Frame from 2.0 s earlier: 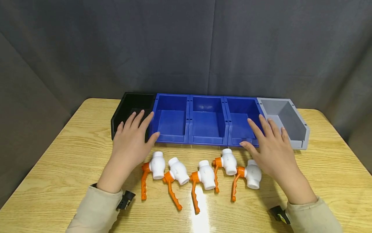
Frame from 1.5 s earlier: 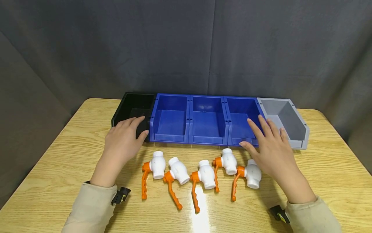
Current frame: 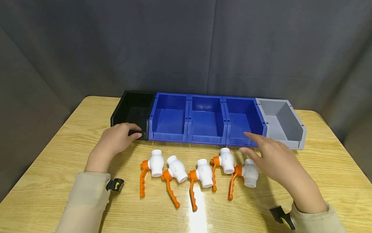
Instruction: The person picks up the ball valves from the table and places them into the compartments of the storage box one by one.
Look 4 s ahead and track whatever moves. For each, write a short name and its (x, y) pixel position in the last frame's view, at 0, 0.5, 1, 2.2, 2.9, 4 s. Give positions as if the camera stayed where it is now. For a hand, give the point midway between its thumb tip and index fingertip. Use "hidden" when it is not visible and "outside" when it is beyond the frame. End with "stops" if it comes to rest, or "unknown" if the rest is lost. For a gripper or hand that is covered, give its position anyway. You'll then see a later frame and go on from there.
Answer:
white ball valve with orange handle: (247, 173) (247, 173) (247, 173) (247, 172) (264, 157) (288, 116)
right hand: (239, 139) (241, 154) (237, 168) (239, 175) (255, 156) (278, 121)

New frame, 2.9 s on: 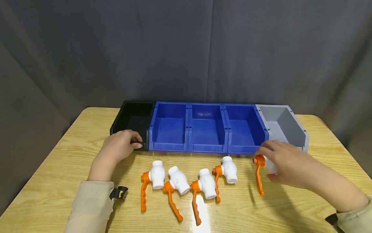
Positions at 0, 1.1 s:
white ball valve with orange handle: (268, 164) (290, 121)
right hand: (258, 163) (280, 126)

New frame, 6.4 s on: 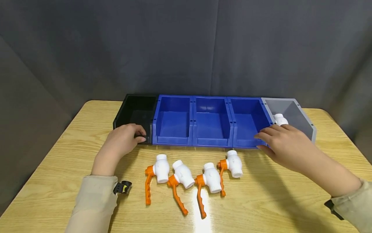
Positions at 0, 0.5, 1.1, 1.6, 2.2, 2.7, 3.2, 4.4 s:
white ball valve with orange handle: (231, 164) (231, 164) (231, 164) (230, 165) (232, 166) (234, 169) (237, 167) (255, 144)
right hand: (254, 142) (236, 150) (225, 158) (223, 163) (225, 169) (227, 169) (230, 166) (248, 147)

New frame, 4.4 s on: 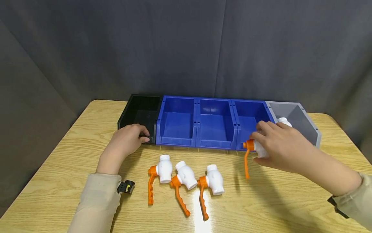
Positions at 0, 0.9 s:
white ball valve with orange handle: (259, 147) (261, 126)
right hand: (251, 149) (253, 132)

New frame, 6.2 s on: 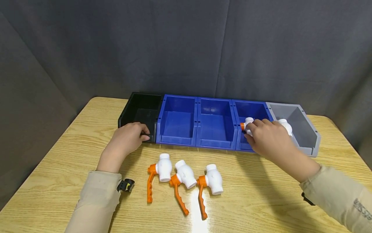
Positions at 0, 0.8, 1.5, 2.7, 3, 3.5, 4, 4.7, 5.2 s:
right hand: (246, 131) (232, 145) (219, 161) (203, 182) (203, 183) (204, 183) stops

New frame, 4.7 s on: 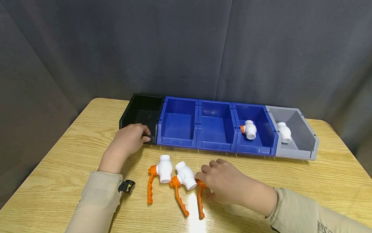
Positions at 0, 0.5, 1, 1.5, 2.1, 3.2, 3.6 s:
white ball valve with orange handle: (209, 183) (210, 184) (213, 185) (217, 179) (222, 163) (224, 135) (221, 128)
right hand: (205, 183) (207, 185) (208, 184) (211, 177) (216, 162) (218, 138) (216, 132)

